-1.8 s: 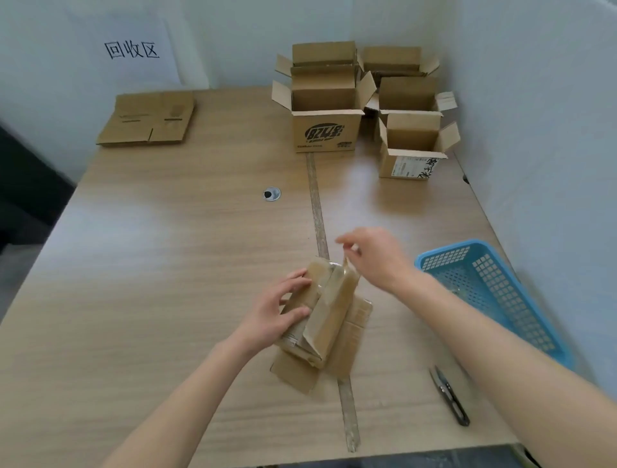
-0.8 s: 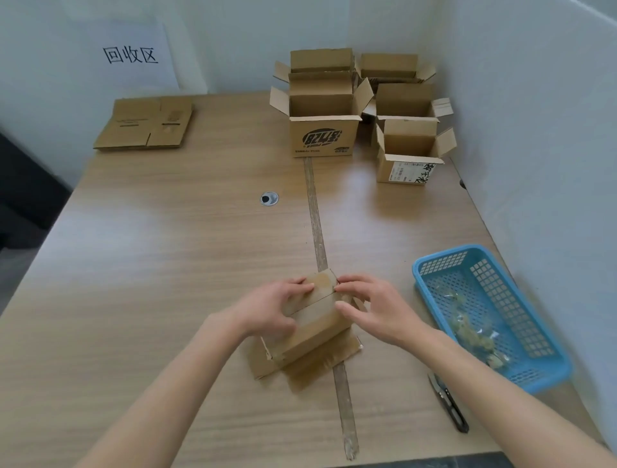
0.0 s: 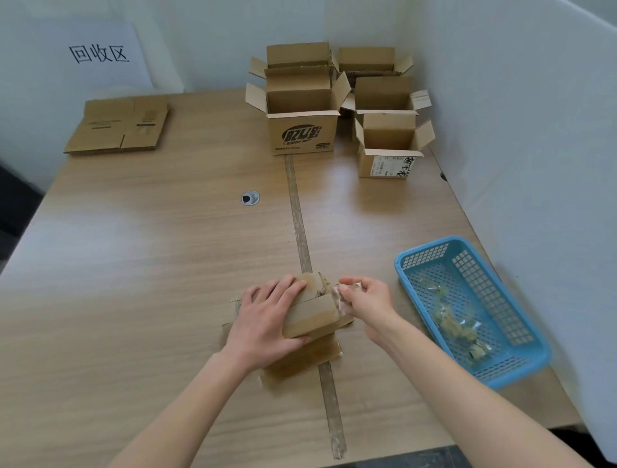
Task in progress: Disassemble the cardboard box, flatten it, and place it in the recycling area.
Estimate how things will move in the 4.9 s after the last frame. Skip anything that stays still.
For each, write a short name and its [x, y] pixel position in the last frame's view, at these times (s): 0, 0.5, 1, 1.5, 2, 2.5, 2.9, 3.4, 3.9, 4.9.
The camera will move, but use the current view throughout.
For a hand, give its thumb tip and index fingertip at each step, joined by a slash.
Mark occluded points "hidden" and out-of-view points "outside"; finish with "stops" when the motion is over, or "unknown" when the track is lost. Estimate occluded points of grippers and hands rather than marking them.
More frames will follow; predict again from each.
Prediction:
small cardboard box with shipping label: [297, 323] [297, 325] [296, 322] [295, 322] [295, 322] [295, 321] [297, 321] [286, 323] [280, 328] [282, 287]
strip of clear packing tape: [341, 301] [343, 304] [344, 316] [373, 324] [404, 322] [460, 311] [458, 306] [453, 297] hidden hidden
left hand: [311, 339]/[302, 283] [310, 341]/[303, 282] [308, 335]/[296, 279] [308, 335]/[297, 279] [309, 336]/[298, 279] [308, 336]/[296, 279] [309, 335]/[298, 280] [278, 292]/[280, 271] [272, 329]/[254, 283] [232, 335]/[259, 325]
right hand: [341, 288]/[340, 282] [336, 295]/[334, 292] [342, 313]/[337, 301] [373, 305]/[355, 303] [403, 291]/[402, 315] [456, 300]/[463, 298] [463, 296]/[462, 286] [301, 331]/[302, 284] [289, 326]/[316, 326] [343, 302]/[348, 261]

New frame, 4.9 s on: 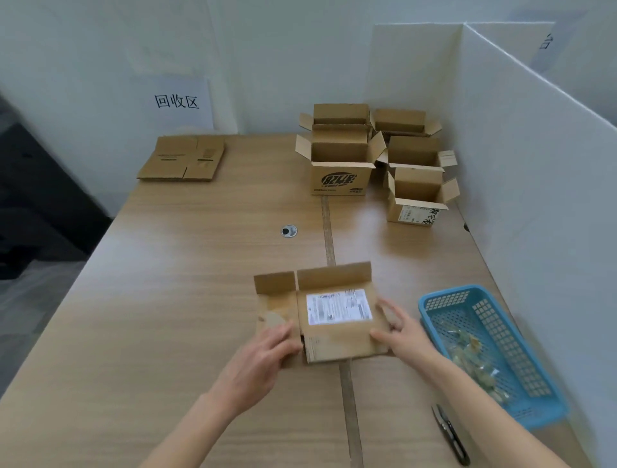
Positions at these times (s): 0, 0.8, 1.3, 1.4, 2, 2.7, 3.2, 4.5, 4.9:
small cardboard box with shipping label: [320, 315] [317, 371] [316, 369] [315, 368] [309, 373] [26, 204] outside [184, 183] [206, 178]
left hand: [276, 351]/[299, 345] [312, 360]/[300, 331] [310, 349]/[303, 319] [306, 349]/[291, 322] [301, 389]/[274, 333] outside outside [141, 163]/[137, 141] [174, 156]/[166, 147]
right hand: [372, 334]/[378, 297] [325, 357]/[337, 322] [327, 350]/[338, 317] [331, 351]/[347, 322] [335, 377]/[344, 337] outside outside [158, 158]/[176, 144] [187, 154]/[203, 147]

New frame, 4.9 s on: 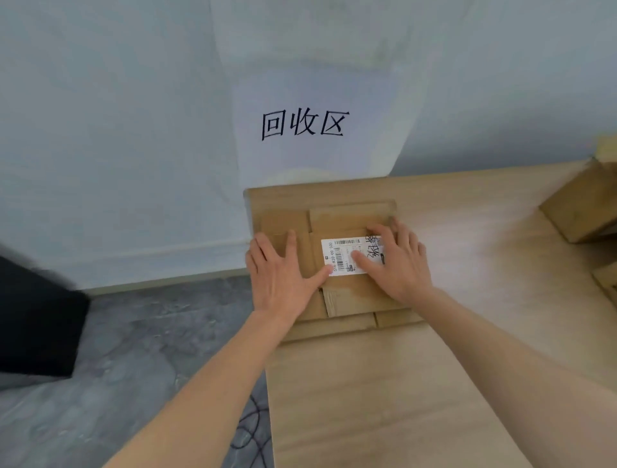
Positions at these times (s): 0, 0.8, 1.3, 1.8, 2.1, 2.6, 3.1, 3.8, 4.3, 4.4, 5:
small cardboard box with shipping label: [330, 262] [328, 254] [318, 241] stops
left hand: [331, 264]/[287, 230] [342, 257]/[305, 220] outside/[559, 318] unknown
right hand: [354, 252]/[370, 227] [363, 249]/[372, 229] outside unknown

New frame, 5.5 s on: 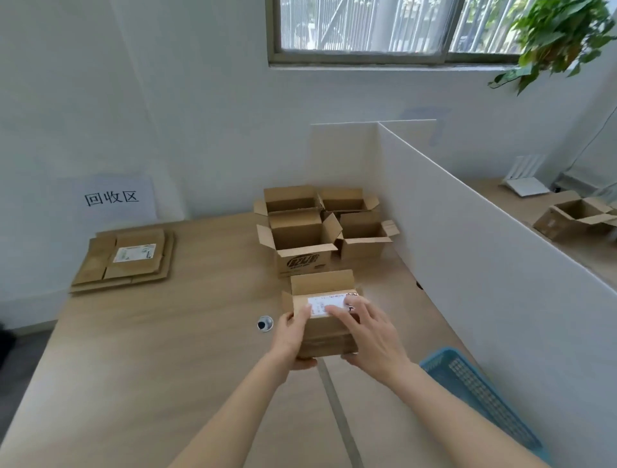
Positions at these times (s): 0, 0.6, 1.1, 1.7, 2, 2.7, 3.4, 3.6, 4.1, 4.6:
small cardboard box with marked white label: [324, 316] [326, 400] [326, 402] [327, 402] stops
left hand: [308, 302]/[299, 313] [329, 419]/[313, 358] [337, 392]/[329, 366] [336, 392]/[330, 366] [335, 392]/[331, 367] [338, 394]/[332, 370] [338, 396]/[334, 370] [339, 397]/[334, 370] [339, 401]/[339, 375] [339, 401]/[338, 374]
right hand: [339, 356]/[329, 307] [332, 411]/[327, 355] [350, 411]/[347, 391] [352, 410]/[353, 407] [354, 403]/[354, 404] [363, 410]/[358, 414] [359, 418]/[358, 398] [355, 410]/[357, 404] [359, 366]/[359, 361] [352, 377]/[351, 372]

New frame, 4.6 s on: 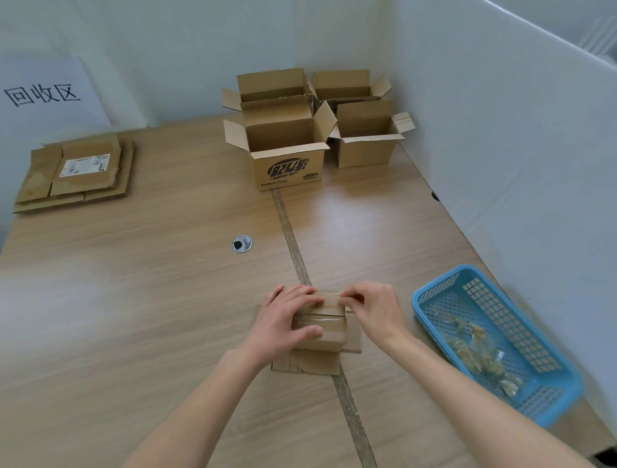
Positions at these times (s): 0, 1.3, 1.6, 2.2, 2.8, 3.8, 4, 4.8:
small cardboard box with marked white label: [313, 331] [299, 325] [297, 326] [306, 327] [320, 330] [341, 320] [342, 319] [326, 324]
small piece of clear tape: hidden [328, 338] [329, 329] [338, 317] [356, 318] [435, 341] hidden hidden
left hand: [322, 327]/[322, 296] [319, 352]/[305, 298] [313, 351]/[304, 298] [331, 355]/[310, 295] [330, 369]/[325, 290] [377, 349]/[347, 287] [378, 347]/[346, 287] [331, 339]/[335, 284]
right hand: [340, 299]/[340, 294] [331, 331]/[328, 328] [335, 317]/[329, 314] [340, 305]/[332, 306] [368, 316]/[360, 310] [444, 339]/[431, 332] [444, 331]/[436, 323] [357, 328]/[359, 290]

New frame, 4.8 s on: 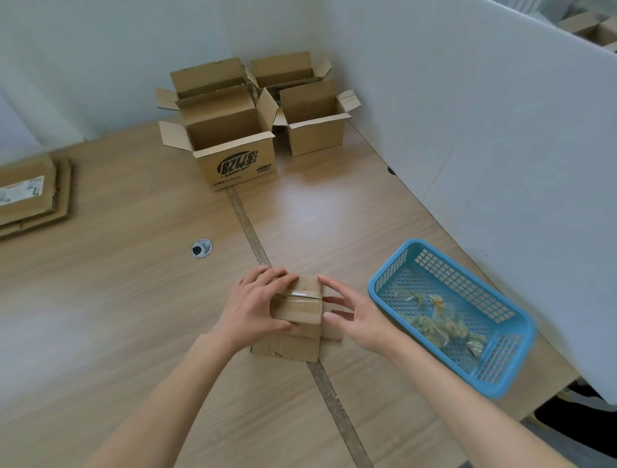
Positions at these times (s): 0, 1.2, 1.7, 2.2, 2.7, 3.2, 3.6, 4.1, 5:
left hand: [297, 329]/[295, 273] [309, 335]/[298, 280] [307, 337]/[298, 279] [317, 343]/[300, 283] [315, 339]/[296, 280] [308, 333]/[290, 274] [307, 340]/[291, 279] [309, 339]/[294, 278] [311, 330]/[290, 273]
right hand: [322, 313]/[318, 275] [322, 325]/[323, 281] [326, 319]/[324, 317] [323, 330]/[327, 291] [311, 327]/[319, 287] [309, 319]/[313, 279] [308, 323]/[313, 287] [311, 327]/[315, 286] [315, 312]/[317, 297]

